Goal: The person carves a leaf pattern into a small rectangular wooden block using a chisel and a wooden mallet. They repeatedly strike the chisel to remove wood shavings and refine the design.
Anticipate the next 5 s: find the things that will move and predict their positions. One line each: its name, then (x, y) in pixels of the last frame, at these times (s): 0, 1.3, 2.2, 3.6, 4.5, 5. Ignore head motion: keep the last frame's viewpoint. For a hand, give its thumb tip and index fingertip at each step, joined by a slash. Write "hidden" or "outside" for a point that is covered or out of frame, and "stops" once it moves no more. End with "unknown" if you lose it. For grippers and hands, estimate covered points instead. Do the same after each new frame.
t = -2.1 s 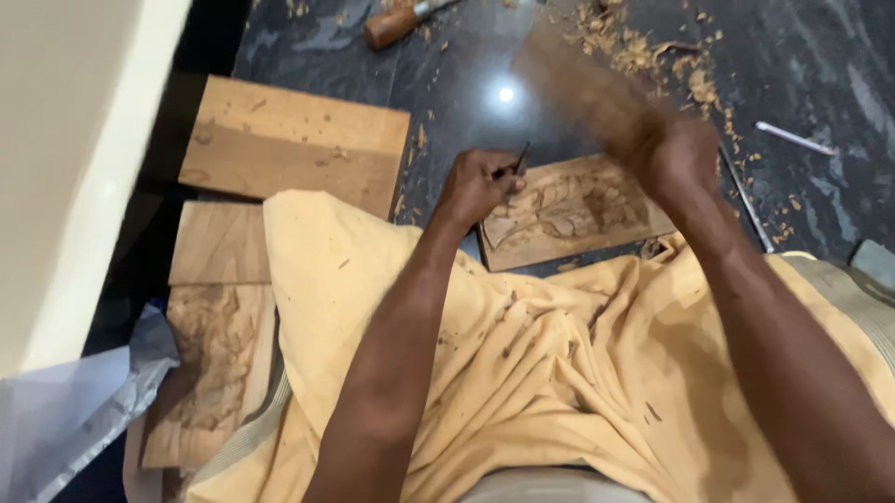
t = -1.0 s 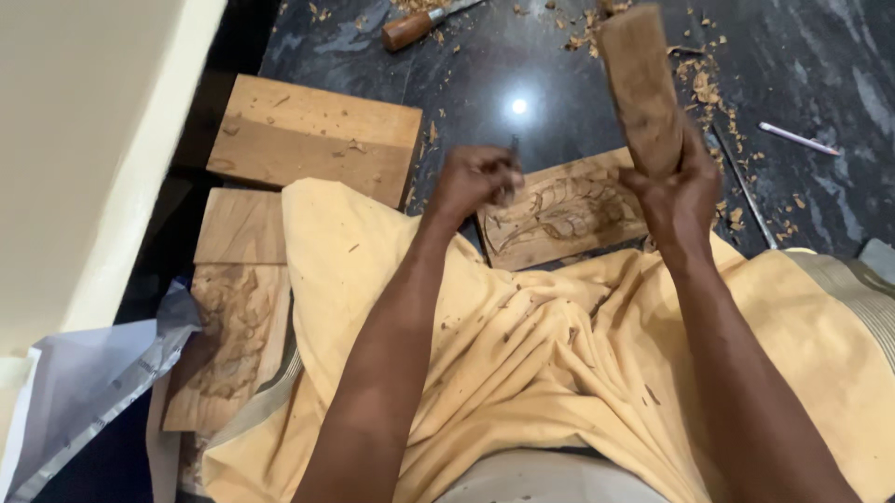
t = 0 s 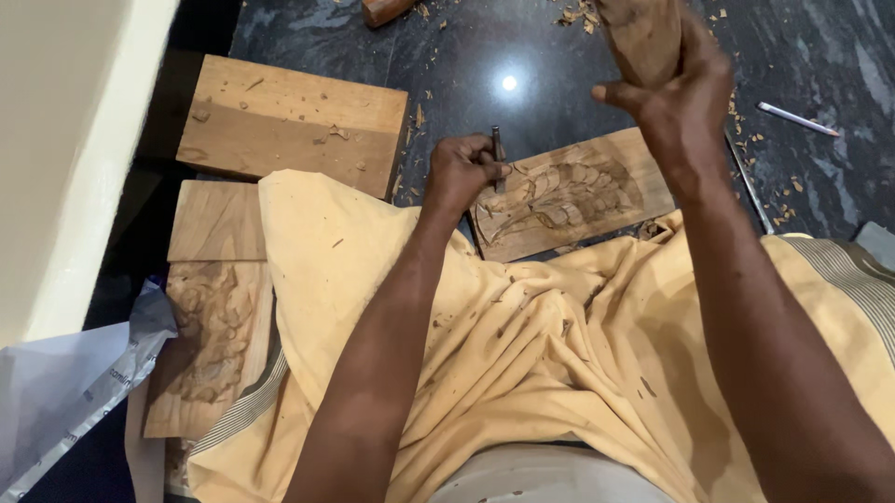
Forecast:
wooden mallet: (643, 35) (627, 33) (584, 52) (584, 42) (647, 58) (585, 48)
small dark metal chisel: (498, 156) (501, 161) (503, 177) (509, 174) (495, 165) (497, 173)
left hand: (506, 169)/(503, 157) (509, 175)/(508, 160) (508, 192)/(508, 185) (516, 186)/(513, 183) (510, 175)/(507, 176) (510, 181)/(508, 183)
right hand: (595, 90)/(648, 15) (596, 82)/outside (581, 119)/(625, 37) (586, 109)/(622, 18) (621, 124)/(670, 37) (582, 119)/(618, 24)

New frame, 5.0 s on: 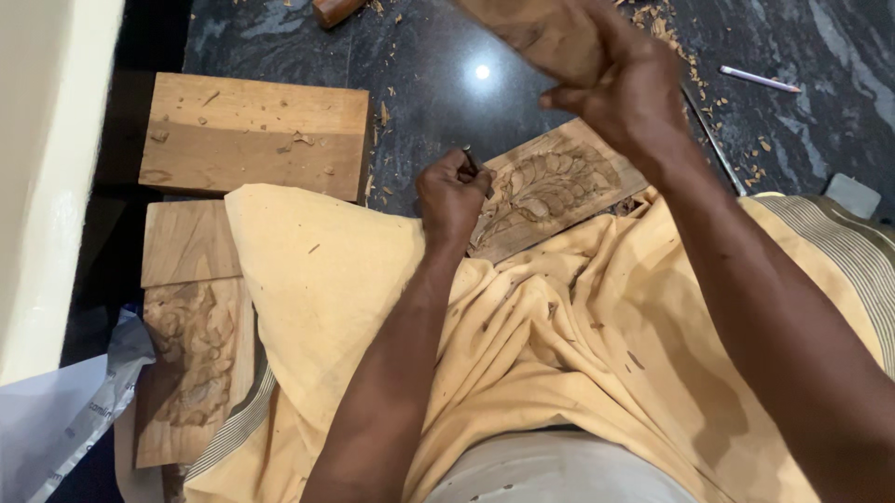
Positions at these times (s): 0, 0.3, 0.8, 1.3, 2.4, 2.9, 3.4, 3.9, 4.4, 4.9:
wooden mallet: (543, 31) (482, 46) (487, 118) (547, 32) (494, 52) (527, 69) (555, 48) (509, 67) (623, 33) (599, 24)
small dark metal chisel: (471, 165) (472, 170) (479, 169) (458, 165) (485, 172) (497, 179) (487, 168) (495, 170) (465, 163) (491, 167)
left hand: (484, 172)/(483, 174) (485, 177)/(484, 175) (494, 175)/(490, 176) (481, 164)/(478, 171) (500, 174)/(492, 182) (513, 174)/(517, 178) (502, 166)/(502, 174) (512, 171)/(507, 174) (486, 163)/(487, 160) (505, 160)/(507, 168)
right hand: (548, 103)/(573, 3) (529, 99)/(531, 21) (559, 109)/(555, 101) (583, 99)/(615, 30) (547, 111)/(571, 74) (571, 134)/(602, 94) (587, 127)/(629, 73) (564, 125)/(590, 93) (609, 121)/(656, 78) (600, 98)/(650, 44)

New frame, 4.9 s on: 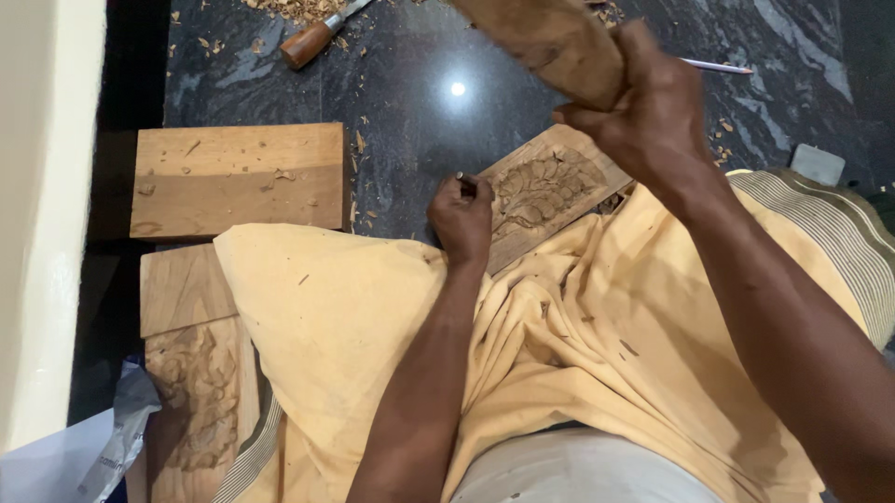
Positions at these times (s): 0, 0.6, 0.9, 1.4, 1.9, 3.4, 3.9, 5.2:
wooden mallet: (548, 42) (479, 138) (496, 111) (532, 53) (508, 110) (538, 16) (542, 24) (531, 19)
small dark metal chisel: (466, 184) (475, 184) (470, 188) (473, 178) (484, 176) (477, 146) (487, 141) (484, 151)
left hand: (479, 176)/(482, 184) (492, 176)/(485, 180) (493, 173)/(493, 173) (491, 169)/(490, 172) (505, 173)/(499, 172) (500, 152)/(497, 154) (509, 149)/(501, 158) (499, 156)/(496, 161)
right hand: (559, 110)/(598, 56) (554, 127)/(553, 118) (556, 146)/(571, 127) (575, 129)/(608, 76) (561, 146)/(580, 122) (580, 86)/(614, 20) (573, 89)/(602, 26) (578, 81)/(607, 20)

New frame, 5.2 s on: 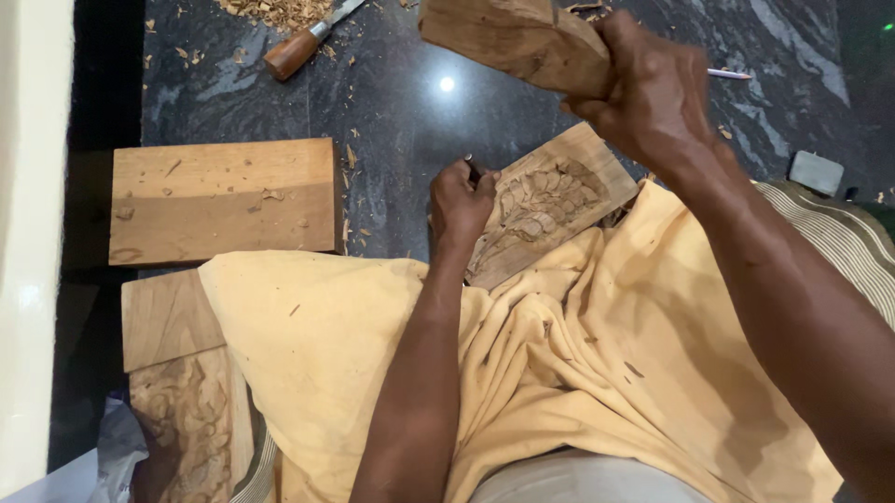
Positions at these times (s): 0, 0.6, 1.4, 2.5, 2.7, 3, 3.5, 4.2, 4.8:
wooden mallet: (517, 39) (497, 131) (641, 135) (649, 140) (602, 170) (575, 182) (655, 157) (648, 157) (634, 157)
small dark metal chisel: (474, 170) (480, 175) (485, 180) (518, 184) (538, 184) (529, 190) (468, 151) (482, 180) (507, 177)
left hand: (490, 175)/(486, 180) (494, 180)/(484, 183) (498, 184)/(499, 182) (512, 189)/(518, 186) (522, 175)/(515, 207) (518, 191)/(532, 179) (465, 161)/(471, 155) (505, 177)/(501, 181) (518, 181)/(504, 187)
right hand: (568, 101)/(596, 40) (566, 140)/(564, 107) (629, 217)/(678, 181) (640, 213)/(696, 183) (622, 233)/(661, 197) (601, 253)/(631, 212) (618, 228)/(671, 207) (615, 237)/(653, 216) (609, 240)/(651, 211)

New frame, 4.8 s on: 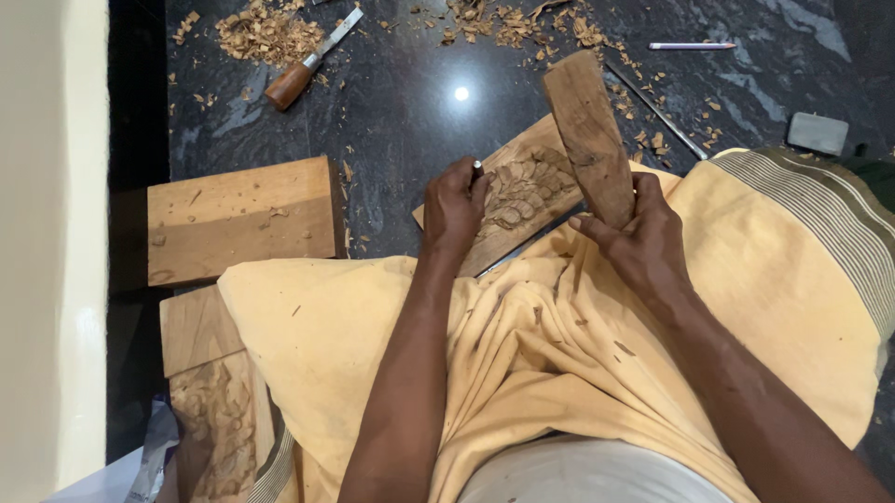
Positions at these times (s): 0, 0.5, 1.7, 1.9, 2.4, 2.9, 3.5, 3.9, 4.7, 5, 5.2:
wooden mallet: (590, 137) (584, 139) (565, 142) (554, 138) (537, 159) (567, 151) (573, 144) (570, 145) (551, 165) (569, 153) (565, 147)
small dark metal chisel: (477, 172) (478, 170) (467, 167) (482, 173) (492, 174) (433, 164) (468, 175) (475, 174) (464, 178) (417, 186) (431, 185)
left hand: (488, 174)/(475, 182) (490, 174)/(478, 183) (486, 174)/(475, 186) (494, 176)/(484, 182) (496, 183)/(489, 178) (439, 173)/(433, 169) (486, 181)/(477, 189) (494, 181)/(486, 187) (449, 184)/(464, 171) (427, 181)/(426, 177) (437, 179)/(435, 177)
right hand: (575, 220)/(616, 188) (573, 225)/(614, 185) (570, 224)/(607, 175) (561, 218)/(598, 163) (556, 235)/(590, 171) (574, 231)/(611, 168) (572, 229)/(608, 164) (568, 229)/(607, 164) (567, 240)/(595, 181) (568, 231)/(607, 167) (564, 229)/(605, 167)

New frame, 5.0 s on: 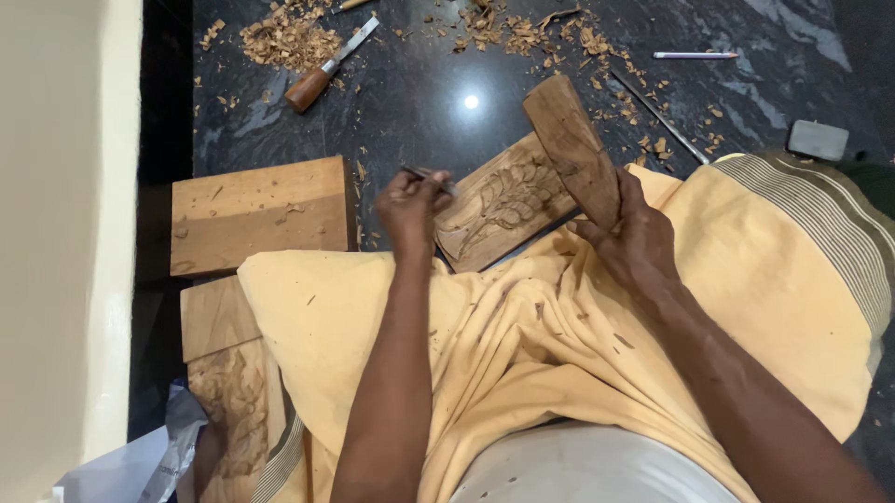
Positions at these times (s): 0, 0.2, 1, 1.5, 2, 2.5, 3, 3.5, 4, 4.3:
wooden mallet: (575, 151) (571, 145) (566, 130) (484, 129) (480, 108) (520, 77) (488, 73) (457, 123) (479, 85) (472, 141)
small dark metal chisel: (427, 180) (439, 180) (449, 184) (457, 184) (458, 190) (446, 188) (444, 184) (445, 184) (448, 186) (450, 195)
left hand: (436, 176)/(435, 171) (446, 174)/(444, 171) (455, 185)/(452, 175) (461, 191)/(461, 185) (463, 192)/(462, 184) (452, 187)/(449, 179) (452, 190)/(451, 177) (448, 189)/(450, 180) (448, 191)/(455, 185) (446, 192)/(456, 188)
right hand: (572, 227)/(612, 166) (568, 225)/(610, 166) (555, 211)/(588, 173) (547, 151)/(519, 102) (528, 149)/(521, 92) (528, 146)/(548, 79) (500, 138)/(509, 68) (512, 143)/(491, 97) (514, 140)/(509, 81) (518, 153)/(501, 107)

